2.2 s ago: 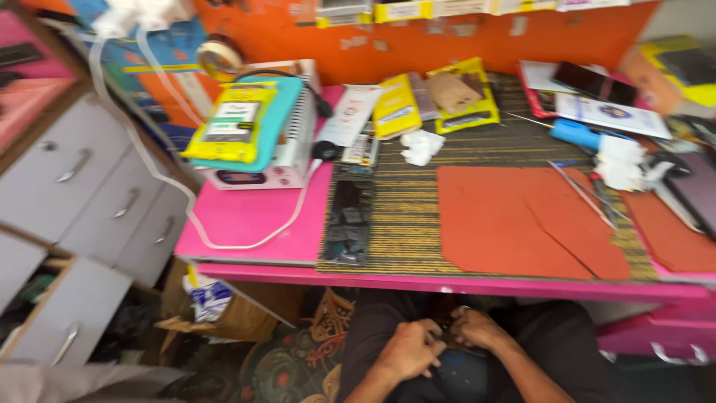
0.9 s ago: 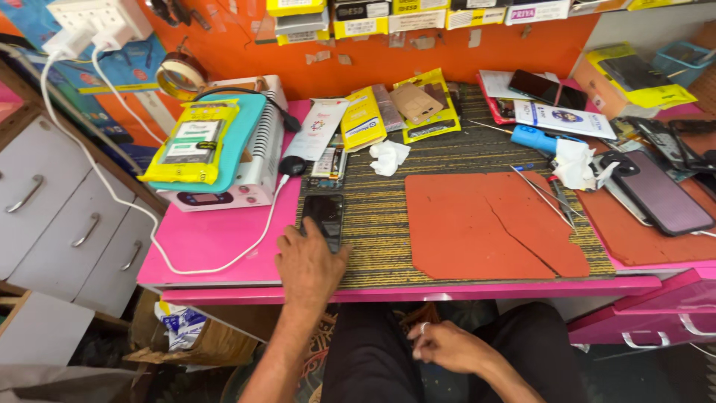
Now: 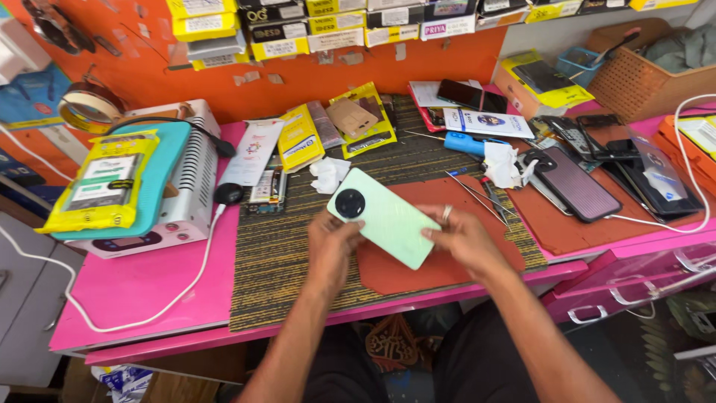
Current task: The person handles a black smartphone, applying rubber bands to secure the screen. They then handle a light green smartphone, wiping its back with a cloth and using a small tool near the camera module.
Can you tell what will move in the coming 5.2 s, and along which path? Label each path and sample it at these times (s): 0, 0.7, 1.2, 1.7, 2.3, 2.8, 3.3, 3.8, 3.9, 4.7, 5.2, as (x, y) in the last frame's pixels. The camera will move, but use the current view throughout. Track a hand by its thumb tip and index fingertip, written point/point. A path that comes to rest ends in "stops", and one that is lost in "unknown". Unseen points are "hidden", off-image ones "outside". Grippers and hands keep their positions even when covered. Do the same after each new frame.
light green smartphone: (384, 218) (408, 221) (401, 231) (383, 229) (373, 216) (373, 214) (371, 217) (370, 216) (371, 217) (373, 218) (377, 215)
cracked orange rubber mat: (439, 237) (439, 237) (426, 238) (409, 237) (392, 238) stops
metal tweezers: (480, 198) (467, 180) (493, 184) (519, 191) stops
left hand: (361, 222)/(359, 205) (382, 249)/(360, 184) (378, 268)/(341, 214) (359, 255)/(338, 226) (365, 243)/(349, 195) (418, 231)/(405, 188) (419, 232)/(408, 184) (418, 231)/(403, 187) (417, 230)/(401, 187) (419, 231)/(403, 181) (394, 237)/(370, 197)
right hand: (421, 231)/(412, 210) (466, 194)/(465, 179) (503, 200)/(508, 187) (470, 224)/(480, 221) (393, 238)/(388, 183) (436, 185)/(427, 169) (436, 187)/(426, 172) (433, 185)/(425, 172) (432, 185)/(424, 172) (436, 187)/(427, 172) (437, 183)/(432, 168)

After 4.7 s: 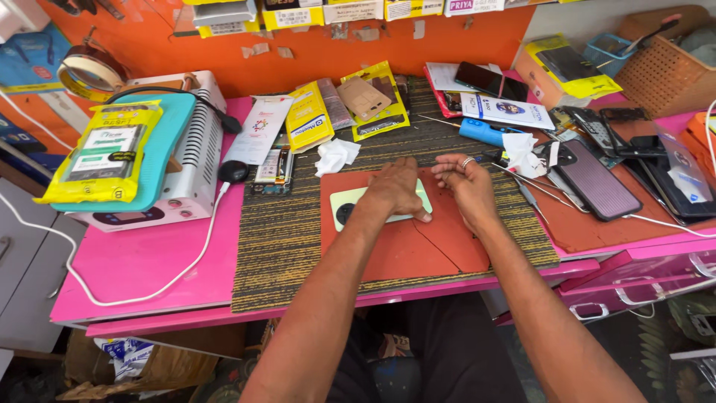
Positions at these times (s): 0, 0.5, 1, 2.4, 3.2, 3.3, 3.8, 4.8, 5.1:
opened phone with exposed battery: (273, 169) (273, 169) (273, 169) (273, 169) (273, 169) (273, 169) (273, 169) (260, 147) (271, 146)
yellow packet with white label: (308, 116) (308, 116) (308, 116) (308, 116) (308, 116) (308, 116) (308, 116) (304, 99) (313, 101)
white sleeve with red logo: (258, 130) (258, 130) (258, 130) (258, 130) (258, 130) (258, 130) (258, 130) (266, 101) (261, 106)
left hand: (427, 221)/(414, 169) (402, 226)/(379, 183) (383, 229)/(359, 185) (385, 226)/(359, 182) (386, 226)/(357, 183) (388, 226)/(359, 183) (388, 225)/(362, 184) (274, 122)/(259, 148) (280, 126)/(267, 149)

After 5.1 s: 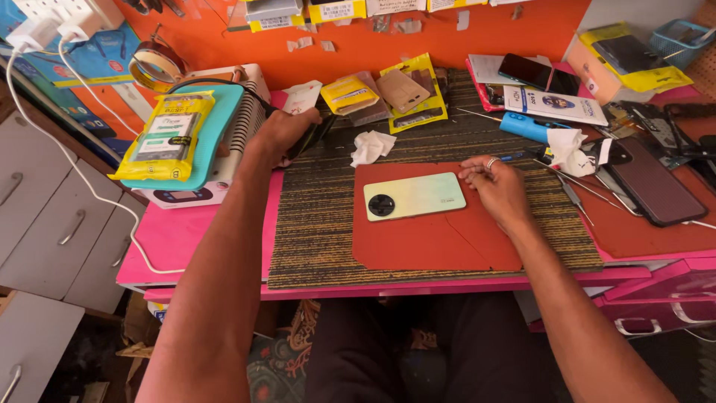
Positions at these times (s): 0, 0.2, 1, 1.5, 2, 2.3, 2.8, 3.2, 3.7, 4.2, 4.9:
opened phone with exposed battery: (308, 137) (302, 134) (310, 152) stops
yellow packet with white label: (349, 94) (348, 88) (338, 105) stops
white sleeve with red logo: (300, 98) (304, 97) (292, 112) stops
left hand: (316, 118)/(304, 140) (311, 113)/(298, 135) (392, 192)/(381, 160) (401, 216)/(395, 164) (404, 209)/(394, 162) (400, 207)/(390, 164) (403, 213)/(391, 163) (403, 214)/(390, 164) (403, 213)/(391, 166) (403, 210)/(390, 163) (384, 179)/(385, 164)
right hand: (474, 176)/(464, 166) (475, 176)/(465, 167) (468, 174)/(461, 168) (468, 174)/(460, 169) (470, 174)/(463, 168) (467, 173)/(462, 167) (468, 174)/(462, 165) (468, 176)/(462, 167) (470, 175)/(462, 166) (470, 171)/(463, 163) (463, 163)/(461, 165)

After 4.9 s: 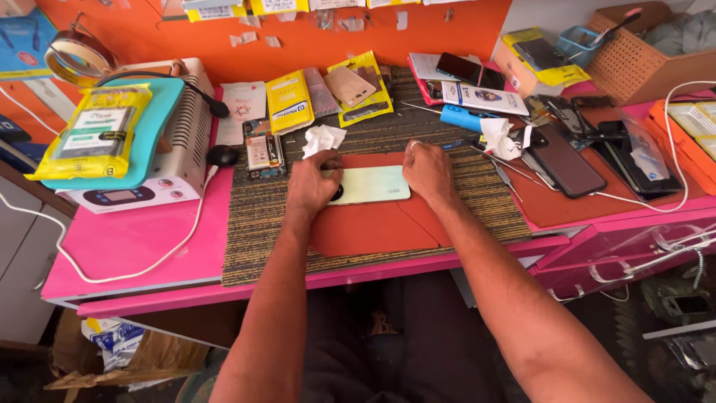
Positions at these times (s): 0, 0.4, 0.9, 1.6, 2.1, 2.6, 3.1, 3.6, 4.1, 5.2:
crumpled white tissue: (499, 138) (499, 138) (499, 138) (499, 138) (499, 138) (499, 138) (499, 138) (488, 140) (497, 101) (499, 137)
white and blue screen protector packet: (484, 98) (484, 98) (484, 98) (484, 98) (484, 98) (484, 98) (484, 98) (484, 98) (484, 98) (475, 87)
metal tweezers: (511, 167) (511, 167) (511, 167) (511, 167) (511, 167) (511, 167) (511, 167) (514, 189) (524, 148) (498, 175)
black wrapper scrap with white tab: (527, 137) (527, 137) (527, 137) (527, 137) (527, 137) (527, 137) (527, 137) (524, 115) (521, 92) (433, 150)
right hand: (410, 155)/(409, 157) (411, 156)/(409, 157) (409, 157)/(406, 156) (407, 155)/(403, 155) (410, 156)/(406, 156) (412, 159)/(410, 160) (450, 165)/(467, 125) (486, 151)/(488, 135) (513, 104)/(511, 87) (503, 76)/(509, 75)

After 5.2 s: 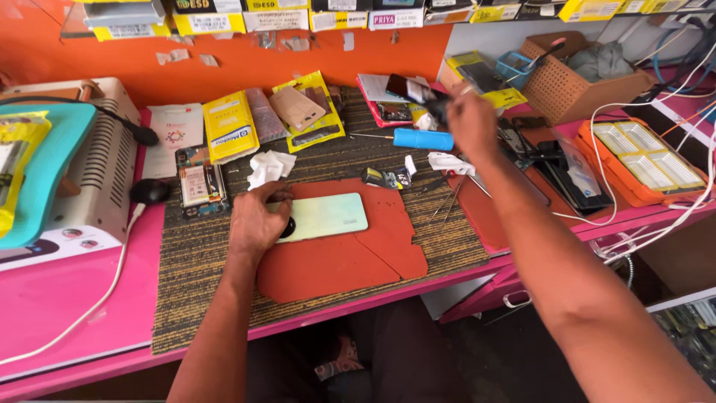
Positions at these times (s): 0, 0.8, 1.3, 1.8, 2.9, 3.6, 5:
crumpled white tissue: (450, 163) (450, 163) (450, 163) (450, 163) (450, 163) (455, 156) outside
blue electric rotary tool: (423, 139) (418, 146) (545, 99) (581, 113) (437, 134) (436, 142) (436, 142)
black glass screen protector: (418, 93) (317, 170) stops
left hand: (285, 202)/(287, 188) (295, 200)/(281, 175) (296, 192)/(293, 181) (290, 195)/(291, 181) (306, 203)/(292, 185) (297, 200)/(285, 185) (289, 202)/(279, 179)
right hand: (452, 102)/(457, 101) (430, 160)/(427, 140) (560, 96)/(541, 105) (591, 106)/(581, 112) (456, 140)/(444, 125) (464, 151)/(455, 150) (15, 197)/outside

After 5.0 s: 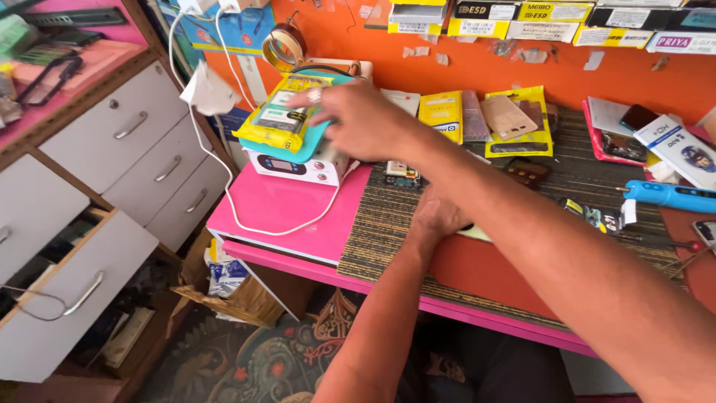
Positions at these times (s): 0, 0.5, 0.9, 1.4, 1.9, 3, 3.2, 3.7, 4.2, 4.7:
black glass screen protector: (524, 172) (524, 172) (518, 185) (520, 189) (520, 188) (498, 177) stops
pink-fronted desk drawer: (436, 307) (436, 307) (436, 307) (436, 307) (436, 307) (436, 307) (436, 307) (443, 340) outside (449, 349)
left hand: (484, 201)/(482, 177) (493, 203)/(486, 190) (489, 192)/(480, 178) (434, 162)/(437, 159) (312, 35)/(307, 34) (462, 170)/(472, 145) (490, 255)/(493, 242) (466, 368)/(469, 346) outside (473, 390)/(477, 382)
right hand: (343, 128)/(290, 104) (537, 157)/(532, 146) (551, 189)/(548, 179) (559, 195)/(555, 186) (555, 192)/(552, 186) (574, 194)/(570, 189) (578, 193)/(573, 187) stops

